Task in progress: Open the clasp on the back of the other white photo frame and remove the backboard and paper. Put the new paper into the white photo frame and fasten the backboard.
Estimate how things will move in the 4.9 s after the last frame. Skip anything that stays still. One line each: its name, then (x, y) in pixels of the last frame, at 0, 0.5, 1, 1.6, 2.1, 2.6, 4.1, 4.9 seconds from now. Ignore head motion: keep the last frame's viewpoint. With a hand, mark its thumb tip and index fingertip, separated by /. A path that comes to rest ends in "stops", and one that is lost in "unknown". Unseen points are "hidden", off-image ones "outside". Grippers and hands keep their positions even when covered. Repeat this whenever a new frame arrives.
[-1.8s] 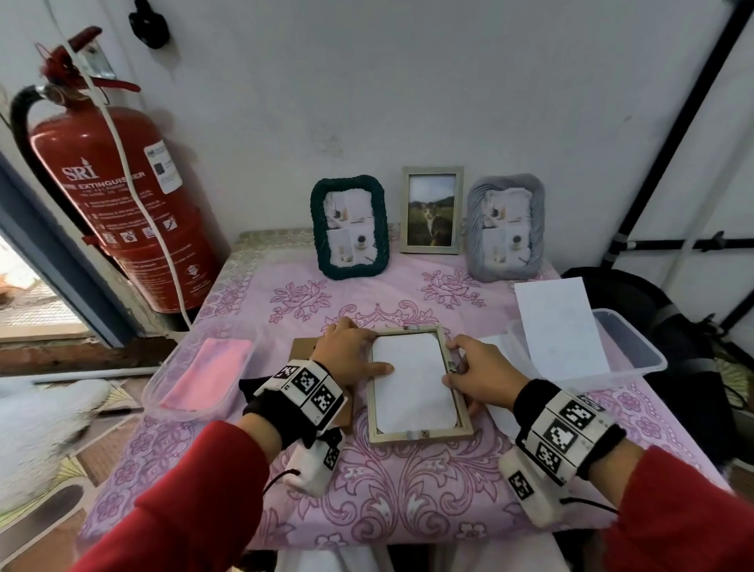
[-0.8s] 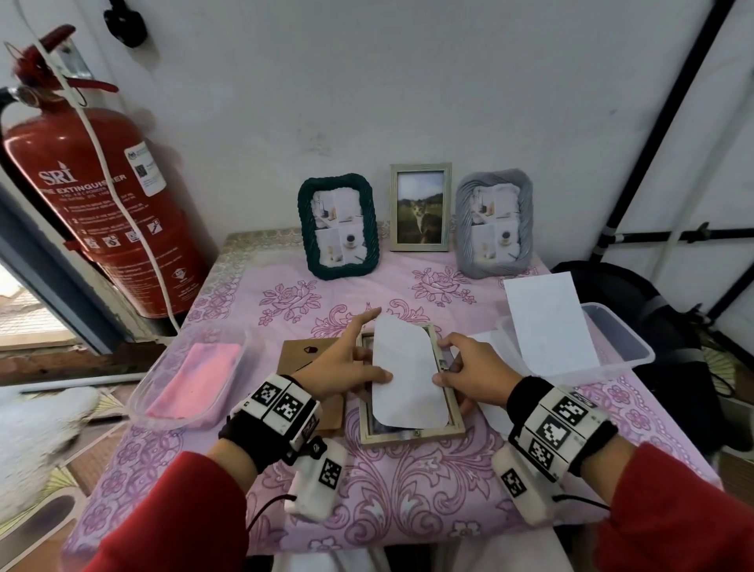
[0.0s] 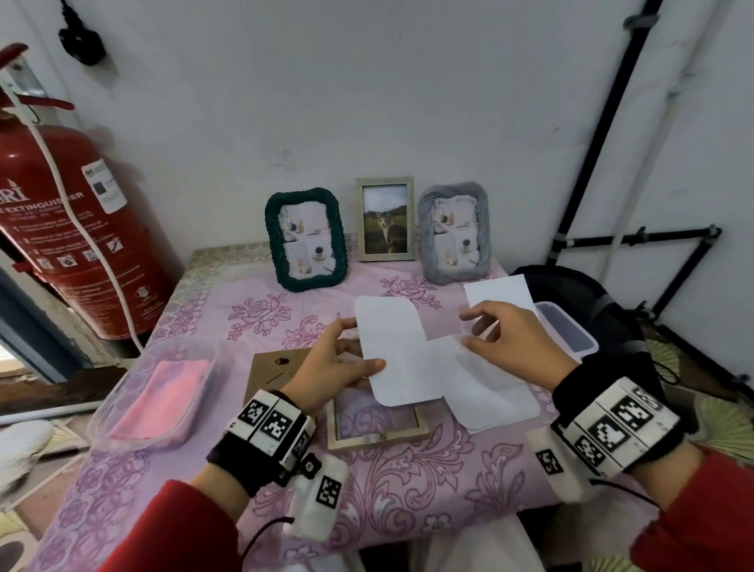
white paper with rounded corners: (398, 350) (457, 369) (481, 386) (488, 393) (488, 393) (488, 393) hidden hidden
white paper with rounded corners: (481, 383) (502, 373) (493, 377) (483, 373) stops
rectangular photo paper with white back: (504, 313) (504, 313) (504, 313) (511, 322) (508, 324) (509, 281) (372, 375) (375, 386)
left hand: (381, 363)/(368, 325) (439, 381)/(419, 336) (466, 389)/(439, 344) (459, 332)/(452, 316) (476, 319)/(470, 304) (472, 284)/(464, 252) (347, 382)/(334, 314) (351, 397)/(339, 346)
right hand: (460, 339)/(460, 318) (493, 361)/(488, 342) (486, 377)/(482, 353) (515, 324)/(510, 315) (533, 326)/(537, 298) (535, 279)/(542, 260) (397, 369)/(388, 308) (394, 391)/(395, 335)

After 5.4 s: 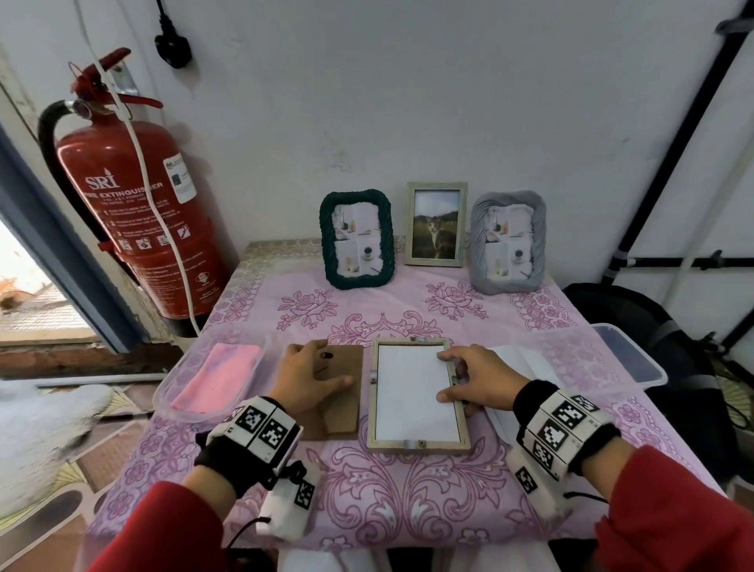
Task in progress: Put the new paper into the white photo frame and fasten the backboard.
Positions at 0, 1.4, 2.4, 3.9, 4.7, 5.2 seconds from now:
brown backboard with stand: (329, 392) (354, 353) (404, 393) stops
left hand: (352, 379)/(324, 340) (331, 334)/(332, 308) (382, 389)/(364, 358) (379, 399)/(356, 377) (374, 387)/(353, 372) (369, 386)/(356, 375)
right hand: (438, 398)/(440, 352) (435, 397)/(431, 362) (421, 393)/(423, 369) (418, 395)/(430, 354) (419, 396)/(425, 366) (423, 394)/(431, 371)

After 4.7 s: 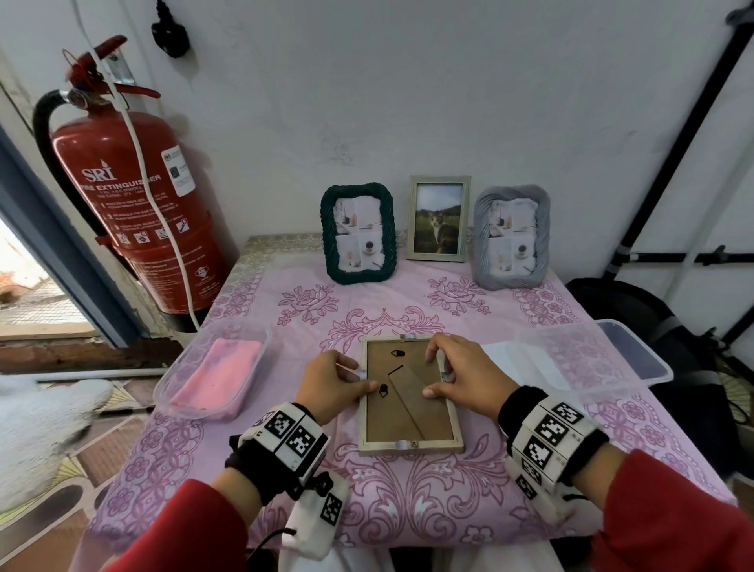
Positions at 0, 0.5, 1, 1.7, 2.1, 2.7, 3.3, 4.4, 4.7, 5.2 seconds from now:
left hand: (376, 383)/(355, 368) (372, 382)/(358, 370) (369, 377)/(357, 374) (367, 375)/(362, 381) (369, 379)/(363, 391) (371, 385)/(378, 384) (405, 458)/(403, 441) (415, 449)/(407, 427) (408, 453)/(406, 429) (409, 449)/(413, 423)
right hand: (422, 392)/(428, 362) (426, 390)/(434, 367) (437, 382)/(430, 364) (442, 381)/(434, 380) (440, 380)/(434, 380) (443, 383)/(433, 383) (425, 348)/(415, 338) (434, 359)/(415, 343) stops

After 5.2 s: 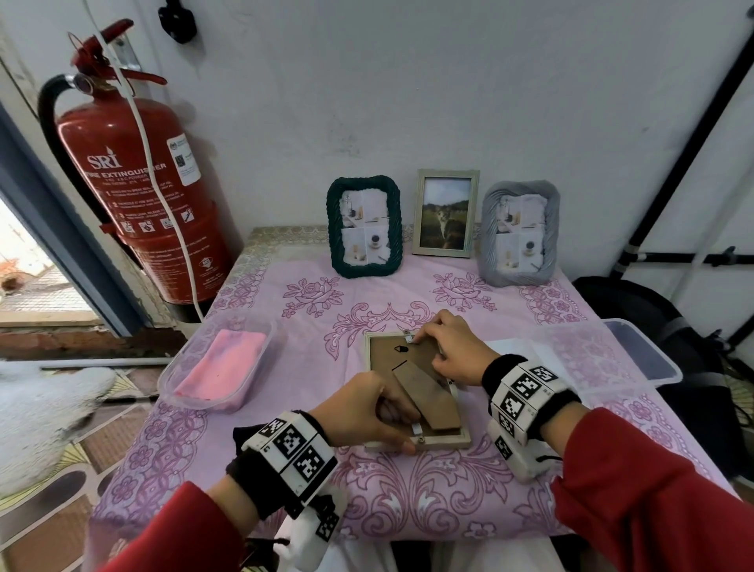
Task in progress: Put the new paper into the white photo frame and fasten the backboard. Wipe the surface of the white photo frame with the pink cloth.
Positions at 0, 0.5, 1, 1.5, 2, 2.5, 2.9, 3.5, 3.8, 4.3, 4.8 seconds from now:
white wooden photo frame: (415, 389) (414, 389) (423, 377) (416, 314) (426, 310) (408, 329) (387, 356) (383, 372) stops
brown backboard with stand: (413, 386) (413, 387) (426, 376) (424, 319) hidden hidden hidden hidden hidden hidden hidden
rectangular photo paper with white back: hidden hidden hidden hidden (424, 307) (406, 327) (387, 355) (383, 371) (386, 377) stops
pink cloth: (222, 366) (222, 366) (222, 366) (222, 366) (222, 366) (222, 366) (222, 366) (222, 366) (227, 363) (236, 358) (270, 295)
left hand: (413, 445)/(417, 418) (375, 388)/(359, 370) (388, 367)/(375, 341) (425, 335)/(416, 281) (416, 317)/(413, 278) (373, 317)/(363, 280) (361, 345)/(347, 310) (339, 347)/(328, 308) (274, 327)/(274, 299) (231, 365)/(243, 346) (277, 301)/(274, 268)
right hand: (439, 353)/(415, 339) (419, 366)/(401, 355) (410, 348)/(395, 334) (427, 264)/(434, 260) (450, 259)/(458, 252) (456, 276)/(451, 272) (419, 350)/(424, 312) (411, 363)/(409, 333) (412, 365)/(410, 337) stops

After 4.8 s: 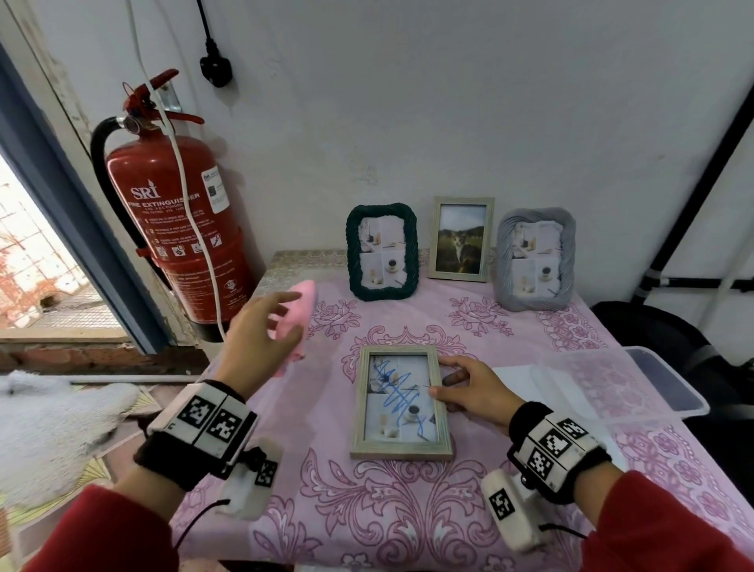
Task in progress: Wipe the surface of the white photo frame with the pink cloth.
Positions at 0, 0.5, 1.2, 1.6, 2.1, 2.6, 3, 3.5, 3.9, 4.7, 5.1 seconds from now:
pink cloth: (293, 318) (398, 375) (393, 391) (382, 386) (393, 374) (390, 412) (390, 365) (400, 401) (384, 361) (389, 363) (389, 387)
left hand: (299, 324)/(296, 293) (406, 376)/(405, 350) (382, 434)/(378, 356) (379, 448)/(371, 354) stops
right hand: (431, 390)/(432, 361) (430, 389)/(433, 360) (384, 393)/(390, 362) (389, 398)/(389, 407) (407, 379)/(408, 388) (394, 423)/(393, 427) (400, 372)/(402, 376) (406, 410)/(405, 414) (386, 372)/(384, 370) (396, 372)/(392, 377) (398, 399)/(397, 404)

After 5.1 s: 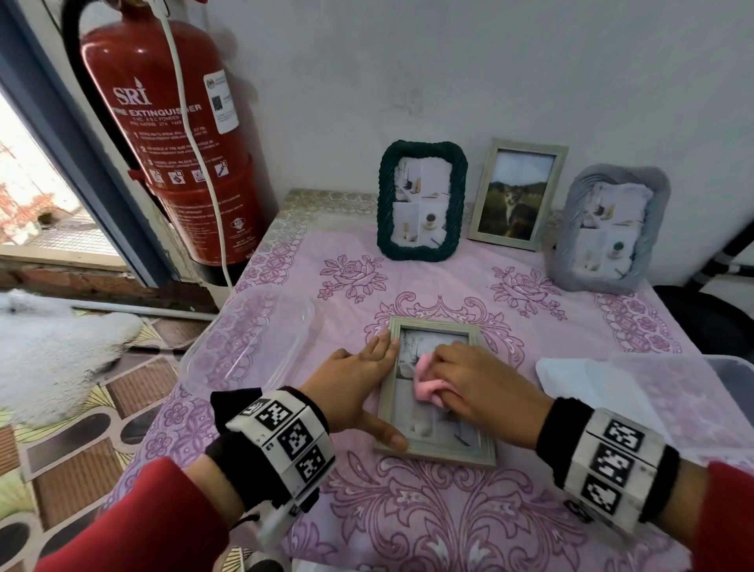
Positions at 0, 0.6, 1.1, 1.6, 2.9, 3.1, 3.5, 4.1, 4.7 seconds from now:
pink cloth: (430, 381) (432, 371) (409, 370) (441, 357) (453, 379) (446, 360) (449, 417) (450, 355) (459, 417)
right hand: (433, 389)/(430, 392) (438, 379)/(435, 387) (407, 375)/(405, 379) (446, 363)/(443, 366) (447, 378)/(442, 383) (439, 364)/(434, 362) (438, 435)/(439, 430) (433, 363)/(435, 358) (458, 436)/(449, 428)

